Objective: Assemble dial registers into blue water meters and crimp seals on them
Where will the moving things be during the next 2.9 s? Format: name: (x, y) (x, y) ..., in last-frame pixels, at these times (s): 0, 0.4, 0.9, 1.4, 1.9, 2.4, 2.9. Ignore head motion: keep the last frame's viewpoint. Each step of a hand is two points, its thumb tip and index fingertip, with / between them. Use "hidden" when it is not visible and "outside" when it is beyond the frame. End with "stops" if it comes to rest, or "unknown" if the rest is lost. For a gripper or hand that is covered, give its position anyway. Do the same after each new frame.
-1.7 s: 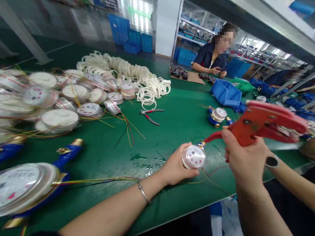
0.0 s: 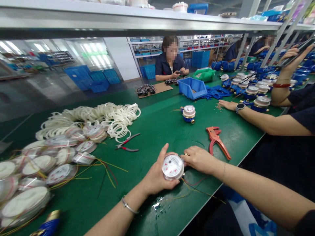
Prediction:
blue water meter with white dial: (173, 167) (174, 171) (175, 171) (176, 178) (177, 176) (176, 177) (177, 181)
left hand: (178, 182)/(167, 145) (179, 185)/(164, 150) (171, 200)/(178, 155) (176, 203)/(180, 164) (180, 196)/(176, 164) (180, 188)/(169, 169) (182, 187)/(166, 173)
right hand: (184, 164)/(184, 161) (186, 172)/(184, 166) (186, 178)/(186, 170) (187, 177)/(185, 170) (186, 177)/(183, 167) (189, 185)/(187, 166) (190, 192)/(187, 177)

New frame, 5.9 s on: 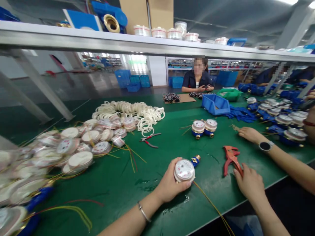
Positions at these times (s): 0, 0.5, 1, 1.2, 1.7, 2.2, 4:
red-orange wire stripper: (232, 159) (232, 157) (227, 157) (217, 148) (208, 141) hidden hidden
right hand: (237, 170)/(243, 164) (235, 156)/(236, 164) (215, 159)/(217, 158) (203, 149)/(208, 149) (198, 143)/(204, 146) unknown

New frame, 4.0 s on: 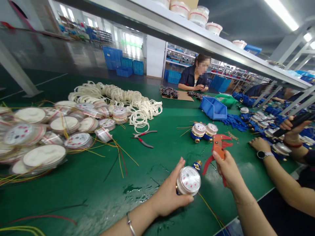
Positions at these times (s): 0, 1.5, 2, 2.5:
left hand: (191, 203)/(183, 161) (195, 192)/(189, 161) (199, 188)/(184, 163) (198, 193)/(183, 167)

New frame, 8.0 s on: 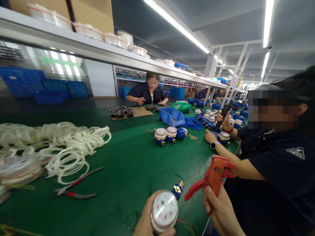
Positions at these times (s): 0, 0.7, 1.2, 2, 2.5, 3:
red-orange wire stripper: (215, 177) (192, 162) (214, 171) (231, 193) (201, 174) (206, 165)
left hand: (170, 227)/(162, 193) (178, 231)/(167, 195) outside/(168, 197) outside/(166, 197) (178, 234)/(167, 193) (177, 235)/(167, 185)
right hand: (207, 185)/(207, 187) (184, 172)/(187, 170) (186, 196)/(190, 195) (202, 214)/(205, 206) (187, 185)/(190, 184) (202, 170)/(202, 172)

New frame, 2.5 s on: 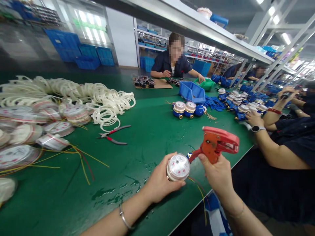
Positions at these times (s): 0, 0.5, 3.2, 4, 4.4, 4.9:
red-orange wire stripper: (213, 147) (218, 141) (215, 157) stops
blue water meter with white dial: (179, 167) (180, 166) (171, 180) (176, 174) stops
left hand: (184, 184)/(178, 154) (184, 184)/(179, 148) (173, 189)/(158, 162) (182, 193)/(180, 160) (182, 188)/(175, 161) (186, 184)/(172, 159)
right hand: (199, 152)/(201, 152) (215, 143)/(213, 146) (187, 185)/(183, 175) (186, 183)/(190, 174) stops

